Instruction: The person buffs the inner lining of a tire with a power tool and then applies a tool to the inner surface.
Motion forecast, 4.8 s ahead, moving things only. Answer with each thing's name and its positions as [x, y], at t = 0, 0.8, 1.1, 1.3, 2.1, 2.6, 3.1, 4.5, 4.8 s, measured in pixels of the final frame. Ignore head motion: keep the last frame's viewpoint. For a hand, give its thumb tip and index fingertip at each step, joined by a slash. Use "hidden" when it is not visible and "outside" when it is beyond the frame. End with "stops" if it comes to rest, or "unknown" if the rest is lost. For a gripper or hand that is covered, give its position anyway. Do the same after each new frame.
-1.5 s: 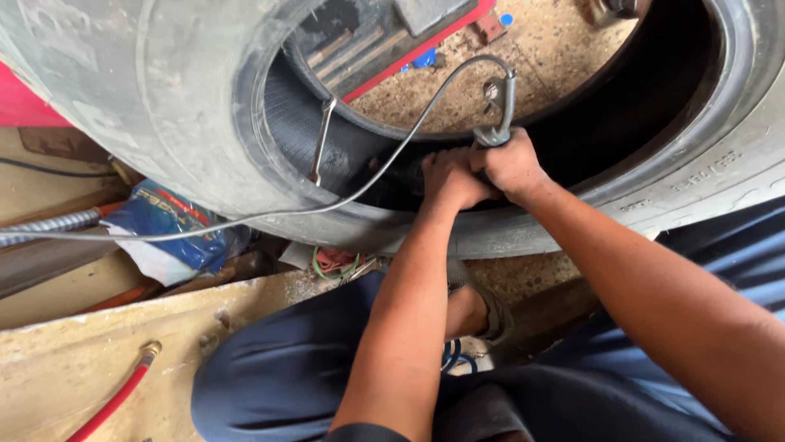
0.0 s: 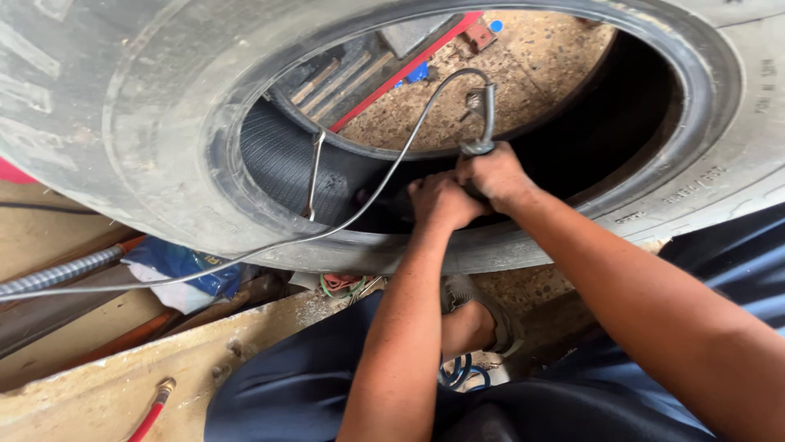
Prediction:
corded electric grinder: [464, 184] [486, 163] [486, 171] [481, 172] [475, 183] [473, 189] [474, 189] [481, 191] [468, 188]
left hand: [490, 210]/[463, 183] [526, 197]/[509, 159] [527, 198]/[493, 169] [519, 194]/[482, 181] [510, 211]/[479, 191] [501, 217]/[466, 197] [503, 218]/[468, 198] [513, 220]/[476, 192] [496, 216]/[459, 188]
right hand: [459, 175]/[459, 169] [489, 152]/[491, 145] [480, 162]/[480, 158] [476, 167]/[475, 163] [476, 171]/[475, 169] [471, 174]/[470, 173] [474, 175]/[472, 172] [479, 174]/[478, 172] [470, 171]/[469, 167]

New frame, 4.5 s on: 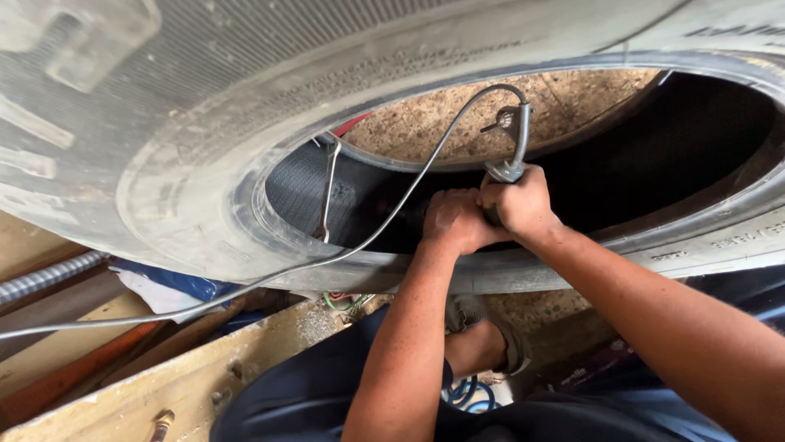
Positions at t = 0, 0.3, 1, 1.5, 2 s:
left hand: [518, 242]/[479, 210] [500, 237]/[461, 205] [510, 236]/[470, 206] [516, 237]/[471, 200] [524, 233]/[488, 209]

